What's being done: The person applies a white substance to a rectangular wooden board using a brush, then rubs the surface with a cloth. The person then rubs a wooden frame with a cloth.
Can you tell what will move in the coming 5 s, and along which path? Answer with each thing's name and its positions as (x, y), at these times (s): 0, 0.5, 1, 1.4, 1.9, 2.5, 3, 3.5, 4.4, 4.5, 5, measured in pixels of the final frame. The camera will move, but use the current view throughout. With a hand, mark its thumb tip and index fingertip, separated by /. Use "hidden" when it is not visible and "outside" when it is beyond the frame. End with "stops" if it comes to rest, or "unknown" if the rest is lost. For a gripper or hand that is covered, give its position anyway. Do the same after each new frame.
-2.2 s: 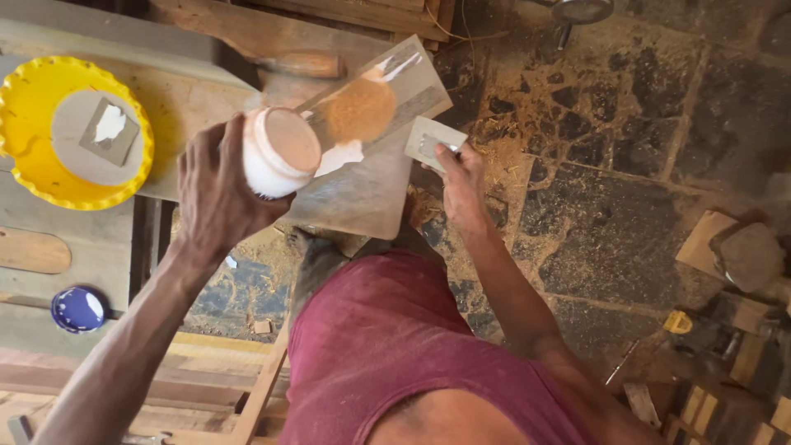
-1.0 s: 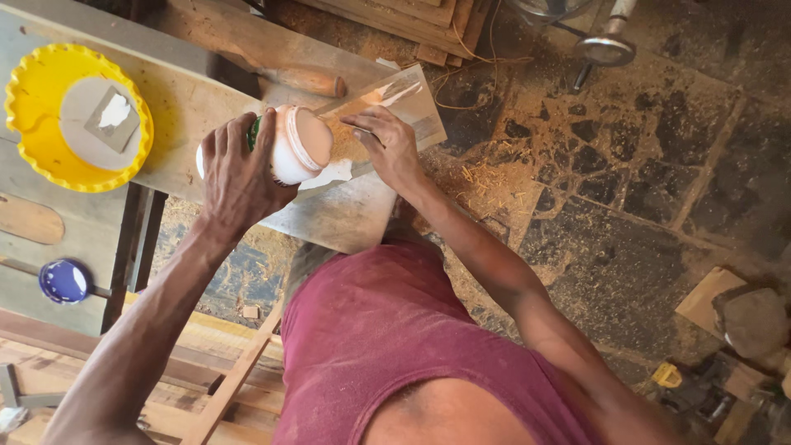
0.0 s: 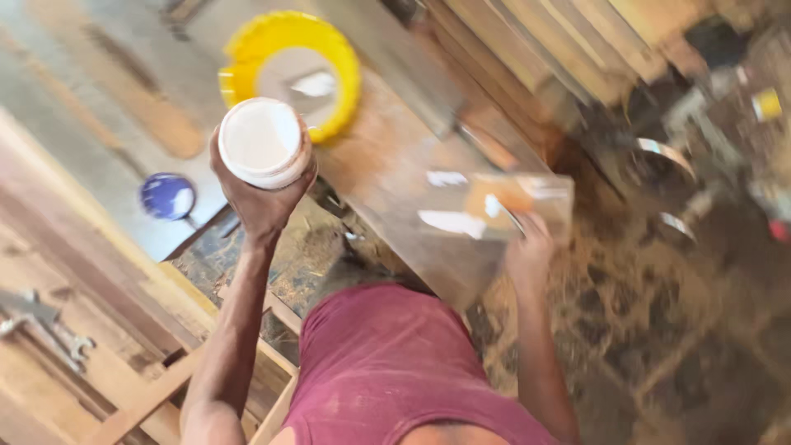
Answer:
white plastic glue jar: (263, 146) (245, 166) (453, 198) (470, 197) (461, 193) (462, 196) (414, 158) (156, 107) hidden hidden hidden
small flat metal scraper: (512, 219) (512, 230) (528, 229) (526, 220) (511, 208) (504, 204) (506, 217) (518, 233) (520, 218) (521, 219) (529, 212)
left hand: (311, 166)/(219, 131) (279, 185)/(198, 129) (437, 227)/(452, 160) (454, 226)/(493, 174) (445, 224)/(488, 172) (446, 223)/(484, 173) (427, 194)/(385, 133) (220, 127)/(109, 118) (370, 225)/(366, 196) (426, 241)/(436, 189) (455, 257)/(447, 199)
right hand: (519, 228)/(513, 209) (509, 229)/(509, 213) (532, 240)/(533, 226) (529, 230)/(528, 216) (518, 217)/(516, 206) (514, 212)/(510, 202) (518, 224)/(512, 213) (519, 234)/(515, 217) (521, 228)/(528, 215) (521, 228)/(529, 218) (529, 217)/(534, 211)

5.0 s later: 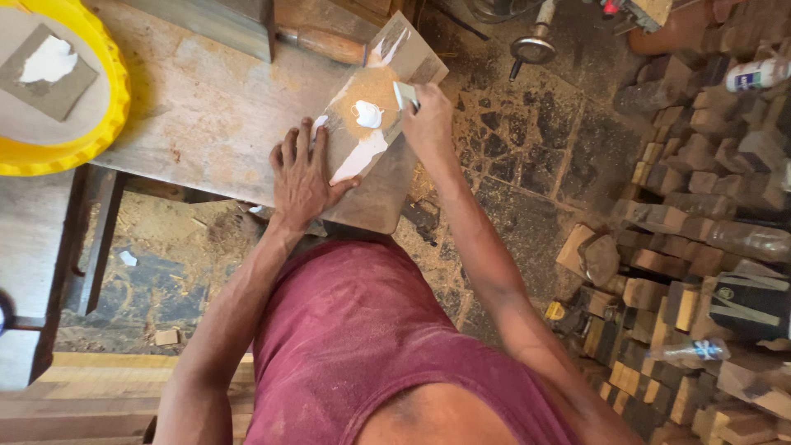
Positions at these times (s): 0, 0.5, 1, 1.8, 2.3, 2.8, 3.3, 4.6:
small flat metal scraper: (407, 96) (384, 120) (375, 123) (372, 118) (371, 120) (370, 122) (368, 125) (372, 132)
right hand: (409, 102)/(411, 92) (393, 127)/(391, 122) (388, 137)/(376, 123) (387, 144)/(371, 123) (390, 141)/(365, 123) (380, 139)/(366, 123) (385, 136)/(362, 119) (400, 139)/(372, 127)

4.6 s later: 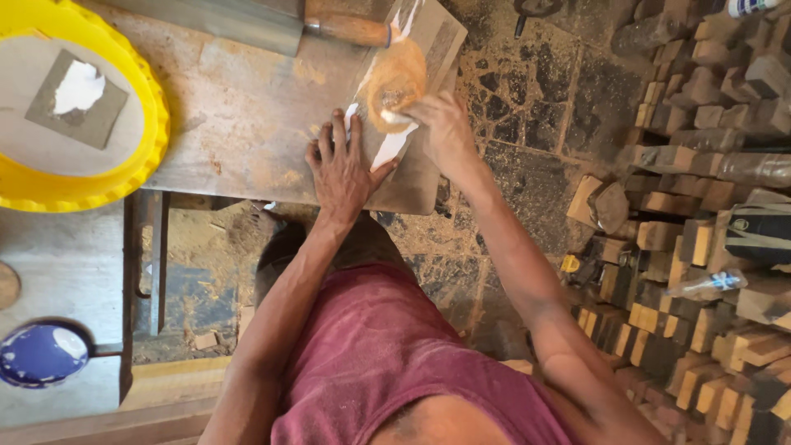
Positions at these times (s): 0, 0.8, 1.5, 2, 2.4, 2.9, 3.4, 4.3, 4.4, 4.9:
small flat metal scraper: (403, 116) (386, 126) (387, 127) (389, 126) (385, 126) (375, 120) (384, 107) (394, 119) (409, 95) (400, 89)
right hand: (432, 119)/(402, 111) (405, 142)/(387, 127) (410, 137)/(386, 122) (414, 144)/(389, 132) (414, 142)/(387, 124) (391, 129)/(371, 121) (411, 117)/(376, 107) (411, 123)/(388, 118) (424, 108)/(404, 99) (416, 95)/(400, 86)

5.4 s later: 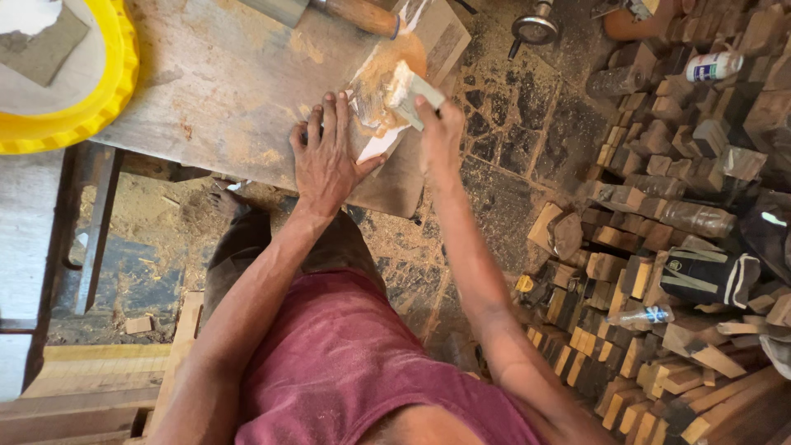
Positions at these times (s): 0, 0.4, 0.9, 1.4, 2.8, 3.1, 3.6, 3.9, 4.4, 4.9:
small flat metal scraper: (417, 96) (382, 127) (382, 102) (386, 92) (393, 129) (372, 116) (385, 94) (379, 120) (381, 115) (389, 99)
right hand: (420, 97)/(413, 87) (397, 147)/(382, 118) (380, 124)/(389, 95) (397, 102)/(386, 89) (413, 153)/(391, 133) (386, 126)/(369, 112) (408, 103)/(388, 87) (399, 138)/(377, 119) (390, 134)/(370, 106) (416, 108)/(392, 92)

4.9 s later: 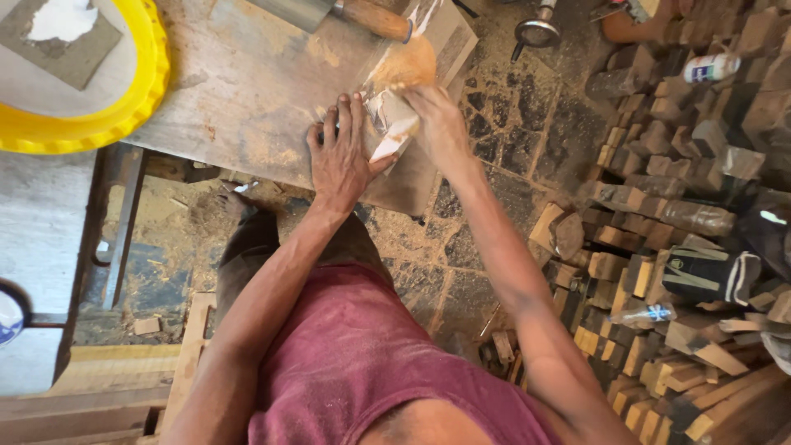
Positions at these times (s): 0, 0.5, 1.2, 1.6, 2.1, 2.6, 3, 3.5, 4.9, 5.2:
small flat metal scraper: (402, 98) (400, 120) (432, 100) (415, 107) (398, 138) (382, 116) (404, 119) (391, 112) (381, 108) (399, 139)
clear rectangular mixing sheet: (405, 72) (408, 69) (413, 84) (411, 87) (413, 84) (411, 84) (410, 78) (410, 79) (409, 82) (408, 88)
right hand: (428, 107)/(404, 91) (424, 125)/(390, 112) (433, 99)/(422, 87) (415, 127)/(414, 114) (419, 157)/(397, 133) (395, 124)/(377, 107) (424, 129)/(390, 120) (403, 141)/(387, 115) (398, 118)/(380, 102) (422, 146)/(394, 141)

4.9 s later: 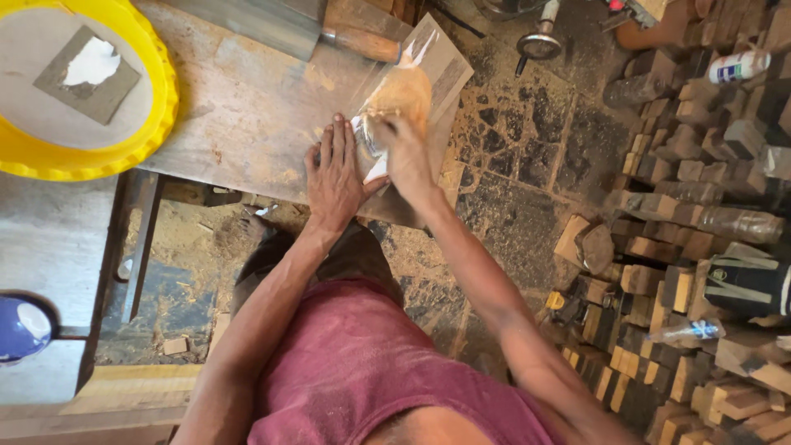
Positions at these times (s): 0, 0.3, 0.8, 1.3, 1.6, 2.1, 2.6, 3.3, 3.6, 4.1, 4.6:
small flat metal scraper: (377, 127) (397, 155) (376, 131) (382, 123) (398, 158) (382, 145) (377, 123) (406, 123) (379, 125) (392, 123) (385, 151)
right hand: (394, 135)/(375, 122) (420, 161)/(392, 158) (396, 139)/(369, 128) (396, 146)/(370, 124) (423, 171)/(387, 160) (402, 161)/(374, 146) (401, 132)/(371, 138) (407, 128)/(406, 116) (381, 143)/(381, 128) (411, 129)/(388, 112) (405, 162)/(379, 154)

